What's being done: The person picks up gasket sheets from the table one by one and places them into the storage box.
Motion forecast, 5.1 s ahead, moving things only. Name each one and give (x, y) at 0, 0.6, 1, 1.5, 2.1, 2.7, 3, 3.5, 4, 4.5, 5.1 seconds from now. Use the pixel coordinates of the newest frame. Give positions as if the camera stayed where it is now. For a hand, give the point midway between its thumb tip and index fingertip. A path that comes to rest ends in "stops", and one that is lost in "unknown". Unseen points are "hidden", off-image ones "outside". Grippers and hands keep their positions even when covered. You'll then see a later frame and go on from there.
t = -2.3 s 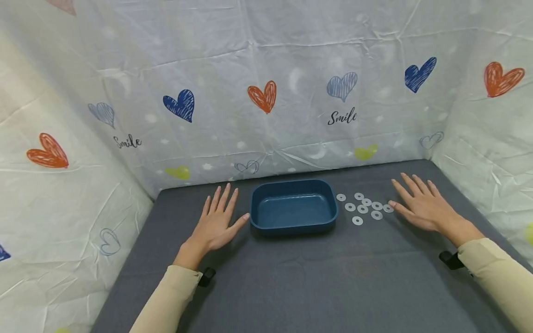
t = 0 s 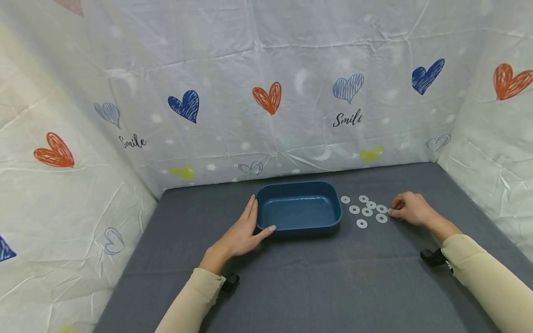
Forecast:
small silver ring gasket: (391, 212) (392, 212) (390, 212) (376, 206) (353, 204) (334, 202) (327, 202) (314, 201) (300, 200) (288, 201) (276, 203)
right hand: (371, 210) (373, 211) (370, 210) (355, 205) (333, 202) (314, 200) (307, 200) (295, 199) (282, 199) (269, 200) (257, 203)

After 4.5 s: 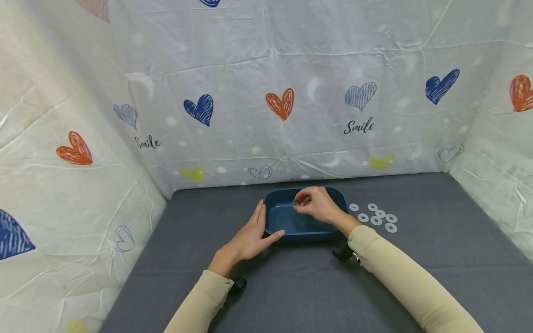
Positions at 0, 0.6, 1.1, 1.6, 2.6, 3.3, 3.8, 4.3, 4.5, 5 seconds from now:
small silver ring gasket: (297, 205) (284, 207) (280, 210) stops
right hand: (278, 203) (266, 206) (262, 210) (260, 210) (274, 208) (302, 207) (328, 213) (345, 221) (348, 223) (349, 228)

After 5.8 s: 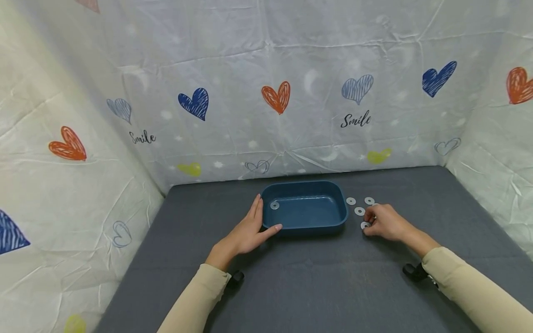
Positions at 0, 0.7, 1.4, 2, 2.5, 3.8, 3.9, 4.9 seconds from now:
small silver ring gasket: (365, 225) (366, 224) (351, 206) (328, 208) (305, 207) (279, 211) (278, 211) (274, 213)
right hand: (345, 224) (347, 223) (332, 207) (310, 206) (287, 206) (261, 211) stops

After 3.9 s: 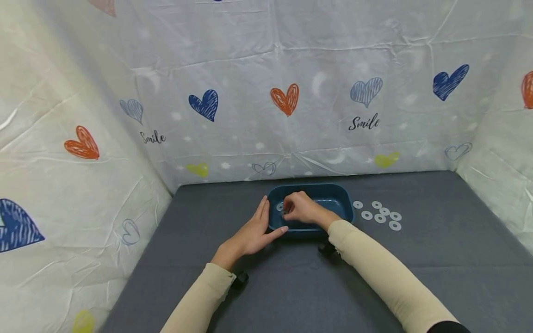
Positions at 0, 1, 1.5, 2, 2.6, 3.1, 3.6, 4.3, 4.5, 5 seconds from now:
right hand: (266, 212) (266, 210) (288, 212) (307, 214) (341, 216) (363, 220) (373, 225) stops

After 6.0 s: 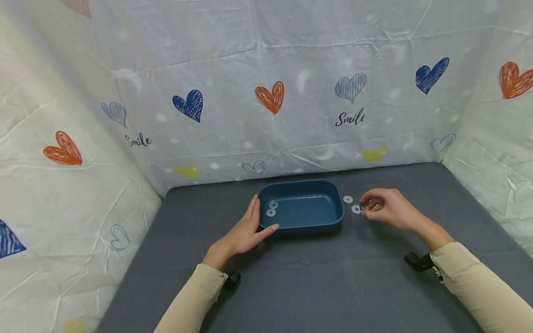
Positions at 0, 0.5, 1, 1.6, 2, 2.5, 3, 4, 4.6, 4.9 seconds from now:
small silver ring gasket: (361, 208) (346, 206) (333, 208) (309, 204) (294, 208) (284, 214) (276, 218) stops
right hand: (342, 207) (327, 206) (314, 206) (292, 205) (276, 208) (266, 216) (259, 219) (277, 213) (297, 212) (315, 211)

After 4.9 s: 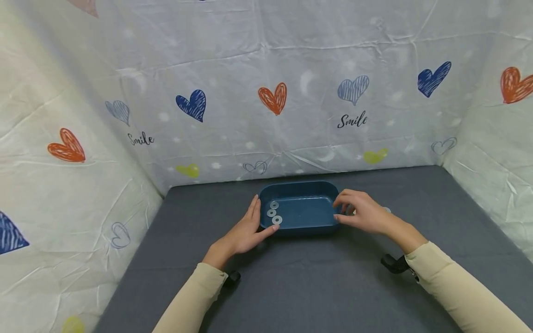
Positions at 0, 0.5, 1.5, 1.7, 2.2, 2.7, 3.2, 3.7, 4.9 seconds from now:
small silver ring gasket: (386, 210) (386, 210) (386, 210) (386, 210) (383, 211) (384, 211) (385, 211) (380, 208) (353, 204)
right hand: (316, 212) (344, 211) (366, 211) (365, 210) (364, 208) (364, 210) (365, 210) (360, 209) (334, 204)

